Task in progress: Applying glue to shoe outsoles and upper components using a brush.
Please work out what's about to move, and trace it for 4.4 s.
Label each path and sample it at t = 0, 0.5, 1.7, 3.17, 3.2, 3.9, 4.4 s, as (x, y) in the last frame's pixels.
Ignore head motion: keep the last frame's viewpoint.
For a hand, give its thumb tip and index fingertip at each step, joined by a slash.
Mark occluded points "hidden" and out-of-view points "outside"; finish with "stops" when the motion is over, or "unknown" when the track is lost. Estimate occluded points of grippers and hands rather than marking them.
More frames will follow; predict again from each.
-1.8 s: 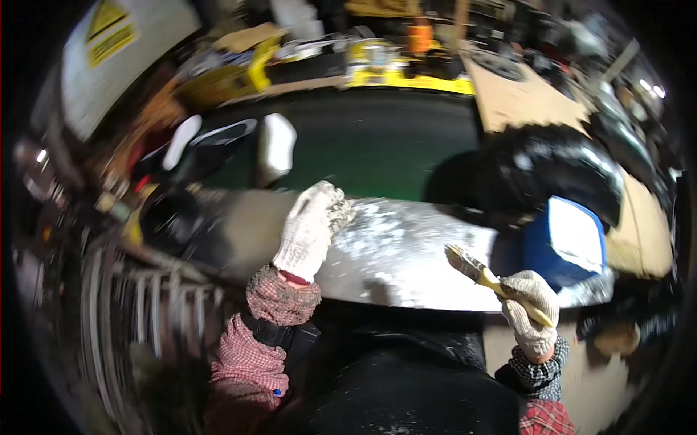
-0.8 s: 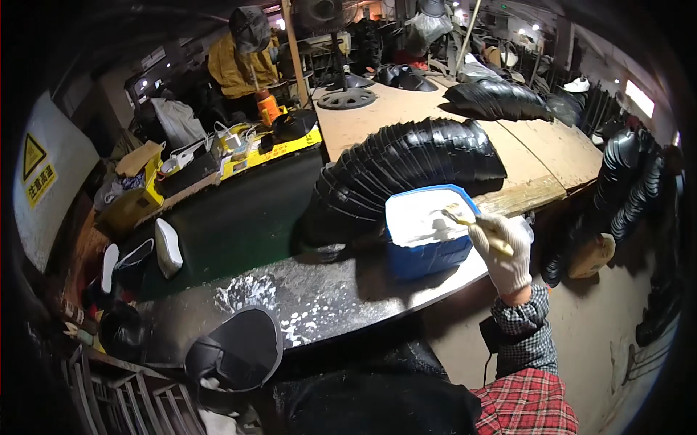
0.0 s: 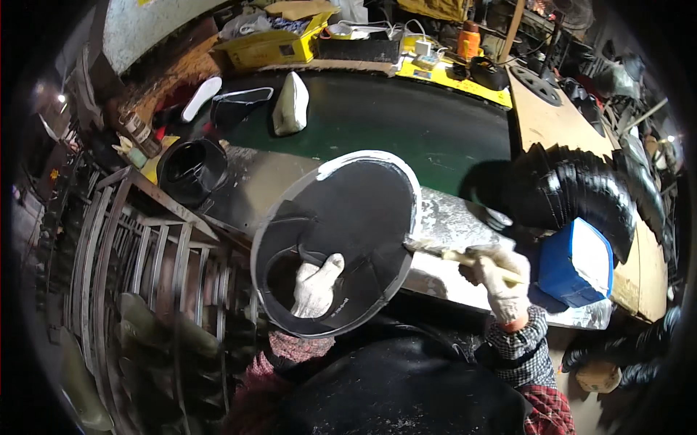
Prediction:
yellow-handled glue brush: (457, 257) (389, 342) (487, 267) (394, 237) (397, 238) (379, 260) (360, 256)
black shoe upper: (335, 241) (386, 208) (271, 105) stops
left hand: (338, 258)/(342, 242) (356, 230)/(358, 245) (331, 197)/(347, 198) (280, 291)/(276, 293) (279, 287)/(273, 290) (271, 280)/(269, 286) (233, 342)/(255, 330)
right hand: (482, 251)/(473, 243) (412, 336)/(403, 311) (516, 282)/(512, 271) (387, 281)/(379, 275) (384, 283)/(375, 280) (364, 285)/(355, 273) (367, 298)/(354, 281)

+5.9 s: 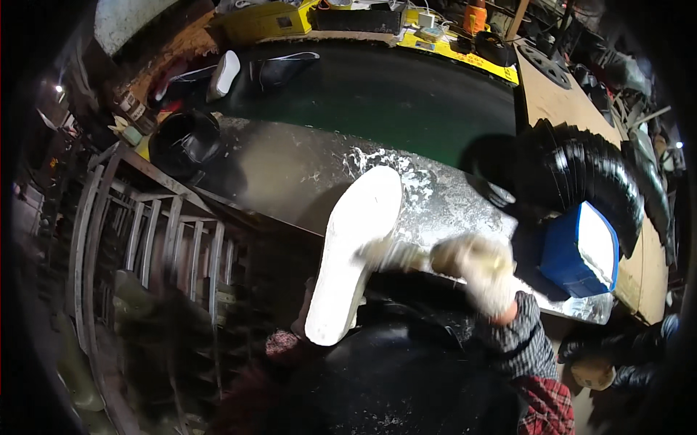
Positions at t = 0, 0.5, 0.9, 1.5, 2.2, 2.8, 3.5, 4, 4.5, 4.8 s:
yellow-handled glue brush: (419, 258) (400, 275) (399, 328) (408, 263) (627, 296) (603, 305) (493, 191) (467, 266) (527, 212) (491, 264)
green shoe last with white sole: (351, 252) (369, 241) (369, 234) (335, 234) (306, 67) stops
black shoe upper: hidden hidden hidden hidden (535, 171) (331, 262) (350, 216) (367, 191) (362, 209) (372, 137)
left hand: (319, 267)/(362, 276) (316, 262)/(361, 266) (318, 259)/(363, 263) (291, 246)/(336, 254) (519, 153)/(510, 168) (306, 245)/(320, 230) (344, 237)/(346, 224) (350, 205)/(355, 202) (360, 224)/(360, 234) (370, 176)/(370, 167)
right hand: (453, 235)/(447, 226) (409, 267)/(408, 258) (439, 310)/(424, 295) (428, 292)/(420, 274) (626, 324)/(633, 310) (606, 305)/(608, 304) (497, 197)/(488, 181) (487, 279)/(484, 265) (529, 234)/(538, 216) (497, 279)/(500, 266)

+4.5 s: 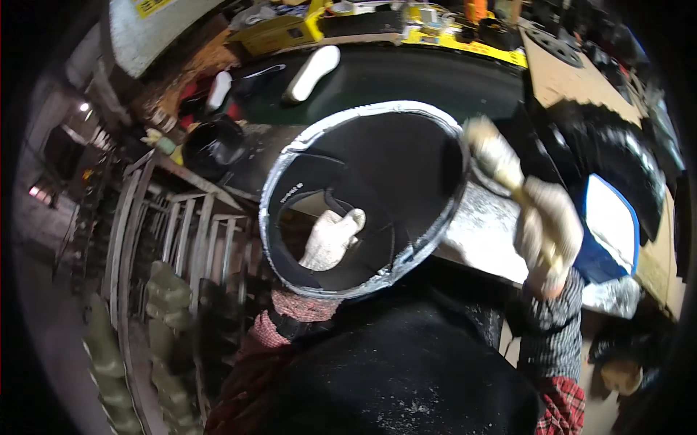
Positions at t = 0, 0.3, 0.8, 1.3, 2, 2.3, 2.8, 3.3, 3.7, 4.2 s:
yellow-handled glue brush: (514, 187) (491, 248) (457, 205) (359, 191) (360, 197) (356, 208) (335, 196) (653, 246) (645, 267) (413, 179)
black shoe upper: (365, 199) (378, 133) (337, 76) stops
green shoe last with white sole: hidden hidden hidden hidden hidden hidden (281, 271) (336, 205) (357, 232) (373, 242)
left hand: (359, 211)/(360, 221) (375, 169)/(376, 161) (318, 260)/(331, 266) (268, 291)/(270, 309) (315, 255)/(306, 263) (304, 259)/(301, 267) (253, 281)/(281, 276) (295, 261)/(357, 235) (325, 253)/(377, 271) (330, 258)/(367, 261)
right hand: (519, 211)/(525, 191) (497, 262)/(502, 250) (473, 241)/(473, 213) (357, 237)/(345, 224) (337, 241)/(334, 234) (334, 239)/(332, 228) (320, 250)/(320, 229) (653, 257)/(651, 249) (653, 263)/(647, 263) (423, 191)/(422, 179)

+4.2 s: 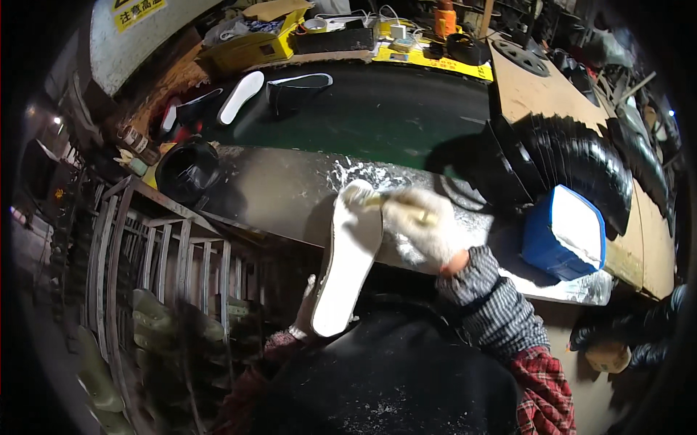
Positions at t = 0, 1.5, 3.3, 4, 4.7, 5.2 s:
yellow-handled glue brush: (390, 203) (430, 206) (549, 233) (399, 134) (489, 234) (472, 192)
green shoe last with white sole: (348, 259) (341, 259) (286, 91) stops
black shoe upper: (492, 169) (492, 169) (351, 204) (335, 204) (343, 214) (345, 212)
left hand: (311, 278)/(347, 278) (306, 269)/(340, 269) (340, 242)/(345, 233) (341, 207)/(351, 203) (339, 230)/(354, 228) (362, 215)/(374, 207)
right hand: (400, 215)/(398, 202) (432, 221)/(426, 208) (571, 248)/(566, 237) (419, 149)/(410, 135) (492, 228)/(485, 223) (474, 205)/(478, 188)

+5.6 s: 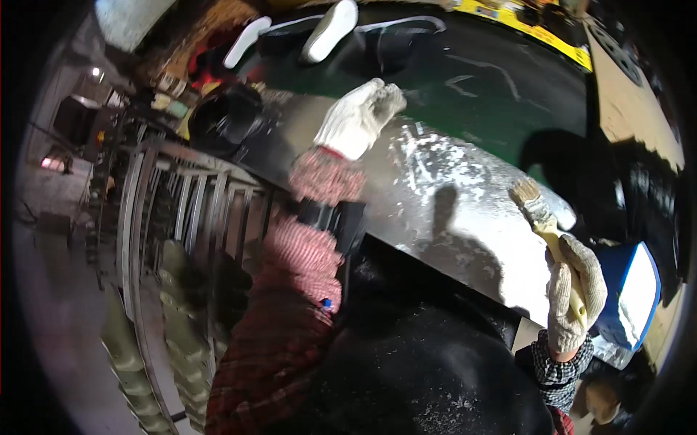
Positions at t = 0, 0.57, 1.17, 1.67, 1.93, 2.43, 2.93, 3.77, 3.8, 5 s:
yellow-handled glue brush: (550, 237) (378, 192) (380, 185) (548, 217) hidden (638, 346) (488, 220) (440, 332) (449, 323) (622, 347)
green shoe last with white sole: hidden hidden (288, 262) (351, 247) (358, 164) (376, 220) (395, 232) (422, 215) (421, 216) (370, 52)
left hand: (383, 87)/(395, 87) (331, 299)/(321, 292) (283, 266)/(290, 263) (272, 334)/(305, 297) (284, 291)/(374, 246) (342, 254)/(388, 278) (358, 253)/(394, 266) (357, 237)/(400, 260) (357, 239)/(398, 260) (322, 94)/(343, 105)
right hand: (555, 266)/(566, 244) (372, 246)/(358, 234) (372, 236)/(359, 227) (552, 295)/(564, 248) unknown

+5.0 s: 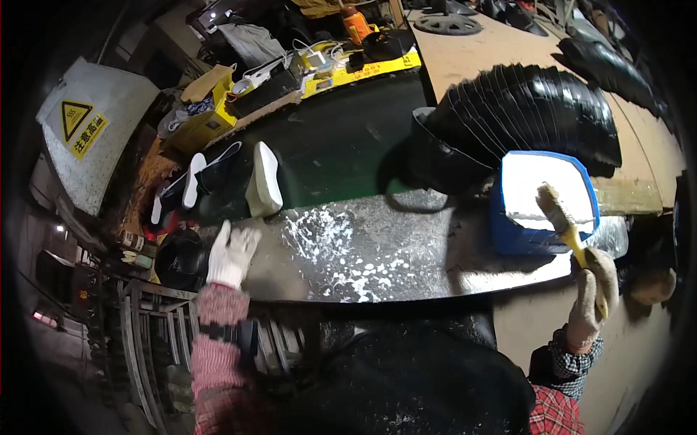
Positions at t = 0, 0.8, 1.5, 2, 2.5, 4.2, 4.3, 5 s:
yellow-handled glue brush: (573, 241) (582, 211) (268, 239) (353, 194) (259, 259) (421, 248) (421, 249) (359, 266)
black shoe upper: (441, 158) (289, 243) (278, 272) (284, 257) (308, 263) (269, 174) (250, 168) (250, 168)
left hand: (223, 223)/(243, 225) (253, 254)/(271, 240) (284, 282)/(288, 263) (296, 278)/(297, 273) (317, 276)/(316, 254) (284, 200)/(280, 198) (279, 196)/(272, 194) (290, 380)/(289, 391)
right hand: (587, 274)/(589, 253) (594, 213)/(594, 202) (289, 249)/(273, 231) (368, 187)/(368, 180) (269, 273)/(265, 249) (436, 249)/(434, 245) (437, 249)/(436, 244) (353, 264)/(367, 245)

